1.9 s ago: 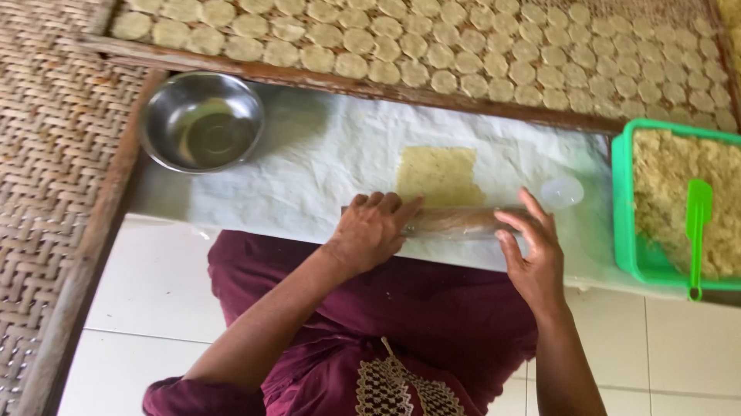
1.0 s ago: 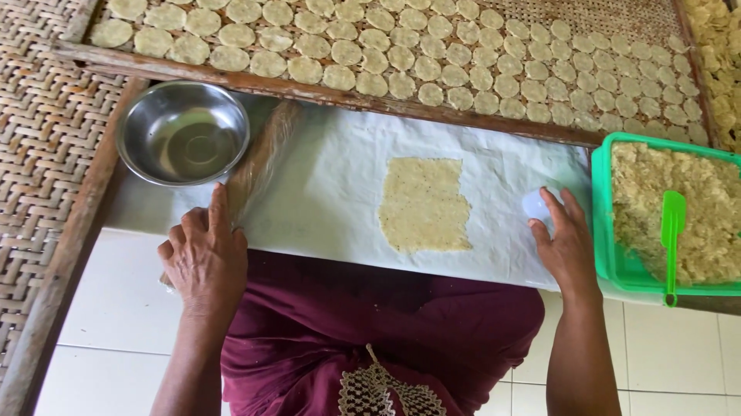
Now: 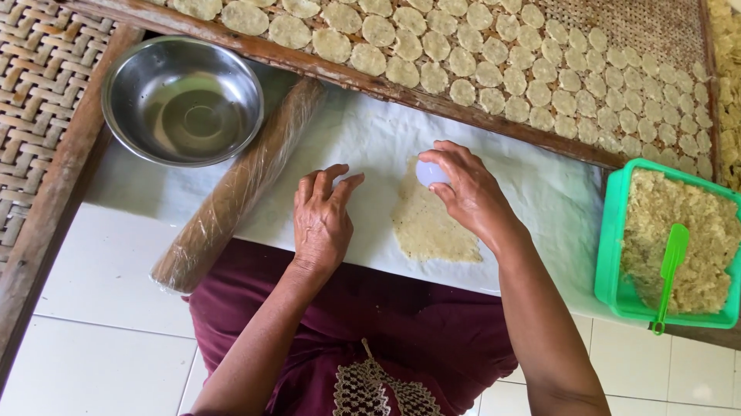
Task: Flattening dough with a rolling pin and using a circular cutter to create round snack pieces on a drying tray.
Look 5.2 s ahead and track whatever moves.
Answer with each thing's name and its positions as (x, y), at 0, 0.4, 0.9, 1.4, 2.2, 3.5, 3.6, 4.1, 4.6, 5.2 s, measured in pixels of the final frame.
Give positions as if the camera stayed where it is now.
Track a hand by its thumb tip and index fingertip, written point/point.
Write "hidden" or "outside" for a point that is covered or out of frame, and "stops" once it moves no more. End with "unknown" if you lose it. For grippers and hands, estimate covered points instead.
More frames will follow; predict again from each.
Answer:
small white round plastic cutter: (432, 172) (424, 172) (425, 171) (428, 175) (471, 178) (462, 176) (463, 175) (526, 163) (433, 204) (423, 203)
right hand: (432, 190)/(423, 157) (428, 184)/(417, 154) (428, 183)/(418, 156) (429, 189)/(420, 157) (468, 189)/(467, 158) (460, 189)/(458, 157) (462, 185)/(459, 156) (518, 178)/(529, 139) (434, 219)/(428, 186) (425, 216)/(418, 183)

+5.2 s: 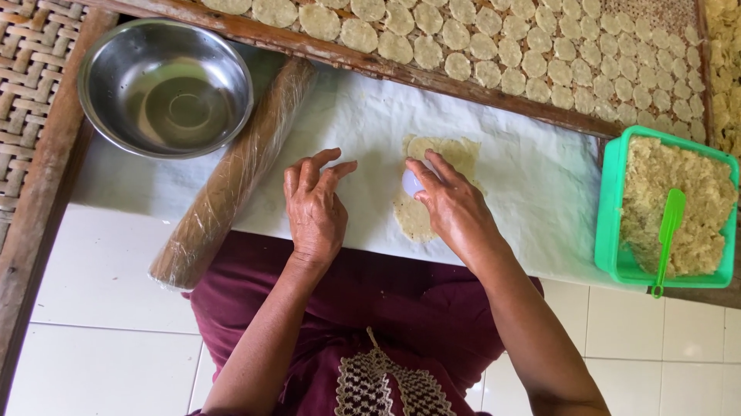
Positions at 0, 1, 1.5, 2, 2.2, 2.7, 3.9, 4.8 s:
small white round plastic cutter: (417, 183) (419, 185) (418, 185) (423, 188) (489, 166) (442, 185) (458, 186) (447, 186)
left hand: (324, 191)/(350, 163) (334, 193)/(359, 171) (356, 199)/(379, 172) (355, 201)/(377, 170) (352, 202)/(376, 170) (328, 202)/(352, 152) (317, 206)/(340, 154) (322, 203)/(346, 156)
right hand: (419, 195)/(411, 162) (419, 197)/(415, 161) (419, 200)/(414, 164) (424, 201)/(411, 169) (485, 178)/(488, 142) (441, 201)/(438, 164) (454, 200)/(455, 165) (446, 198)/(447, 165)

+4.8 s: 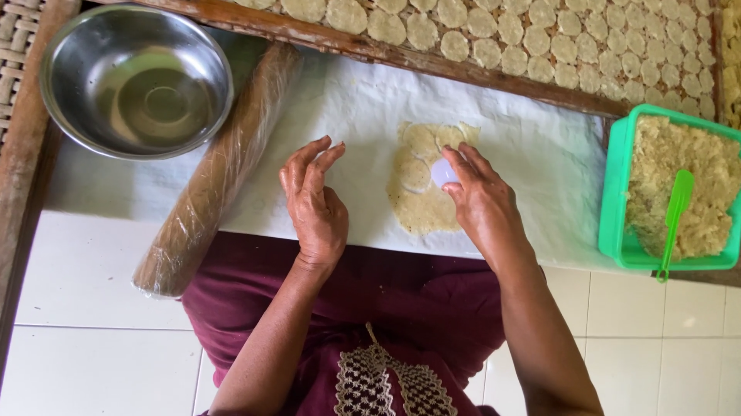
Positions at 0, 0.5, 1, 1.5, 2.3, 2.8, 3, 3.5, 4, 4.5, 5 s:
small white round plastic cutter: (446, 173) (445, 171) (448, 171) (526, 177) (455, 178) (448, 175) (447, 178) (431, 207) (415, 216) (418, 218) (422, 215)
right hand: (444, 186)/(445, 151) (444, 182)/(446, 148) (445, 183)/(449, 146) (519, 193)/(532, 155) (453, 192)/(454, 155) (446, 188)/(446, 152) (446, 191)/(446, 154) (429, 224)/(428, 187) (417, 232)/(413, 195) stops

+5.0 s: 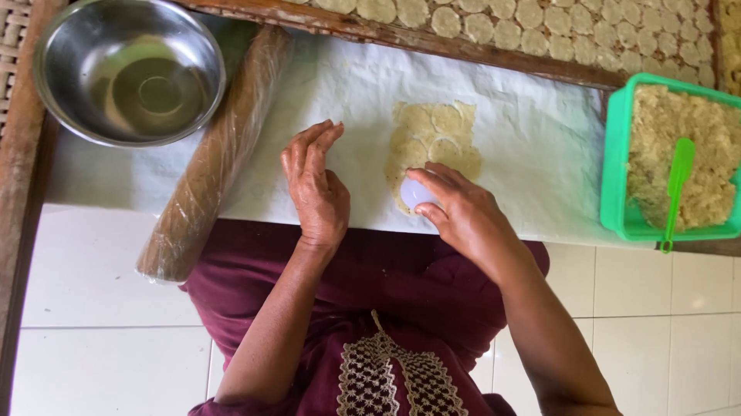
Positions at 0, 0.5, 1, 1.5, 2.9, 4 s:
small white round plastic cutter: (418, 193) (466, 192) (452, 189) (452, 190) (482, 193) (448, 190)
right hand: (417, 207)/(410, 170) (464, 209)/(467, 170) (450, 204)/(452, 167) (450, 203)/(451, 168) (478, 210)/(483, 171) (446, 204)/(447, 169)

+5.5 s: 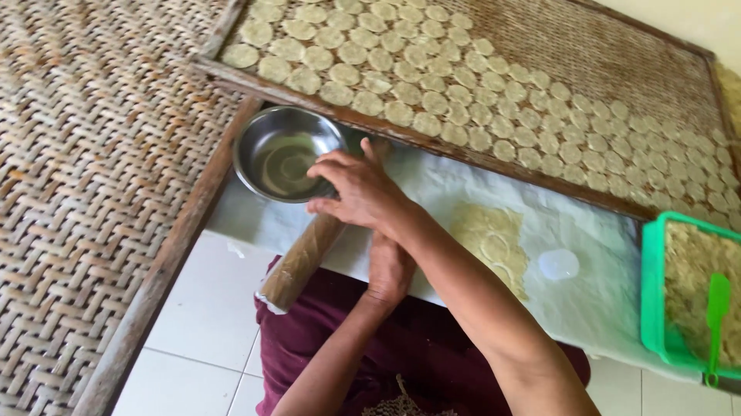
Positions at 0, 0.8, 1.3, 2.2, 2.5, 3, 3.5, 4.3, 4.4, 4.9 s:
left hand: (415, 240)/(413, 224) (473, 209)/(472, 177) (427, 216)/(455, 195) (440, 225)/(440, 221) (440, 227)/(442, 209) (435, 226)/(436, 221) (437, 232)/(441, 225) (433, 242)/(431, 238) (432, 246)/(432, 243) (437, 242)/(437, 219)
right hand: (314, 210)/(319, 179) (536, 303)/(477, 251) (580, 352)/(521, 308) (538, 342)/(509, 306) (536, 343)/(510, 307) (533, 342)/(509, 306) (530, 343)/(507, 307) (512, 344)/(506, 309) (513, 345)/(507, 310) (506, 345)/(502, 310)

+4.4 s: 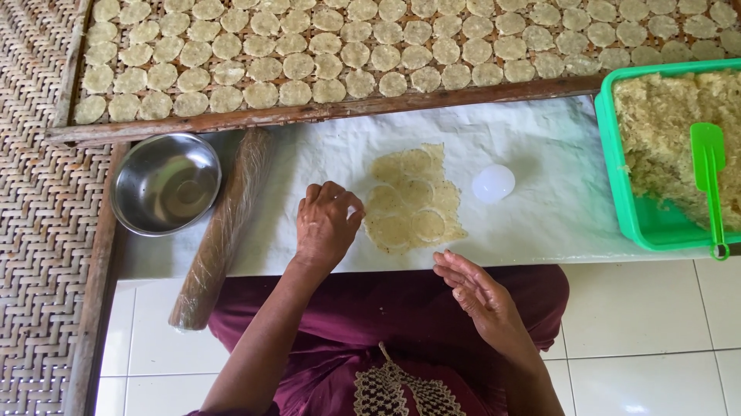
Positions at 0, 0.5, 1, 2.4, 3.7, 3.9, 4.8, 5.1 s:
small scrap of dough: hidden hidden hidden hidden hidden hidden (405, 242) (425, 246)
left hand: (358, 215)/(357, 212) (363, 209)/(357, 186) (358, 213)/(357, 207) (365, 222)/(364, 211) (347, 242)/(356, 235) (328, 232)/(341, 225) (324, 220)/(334, 211) (324, 222)/(335, 211)
right hand: (456, 291)/(448, 255) (452, 292)/(445, 256) (453, 292)/(446, 256) (455, 294)/(448, 257) (362, 249)/(356, 221) (371, 244)/(363, 235) (397, 269)/(390, 251) (438, 255)/(436, 245)

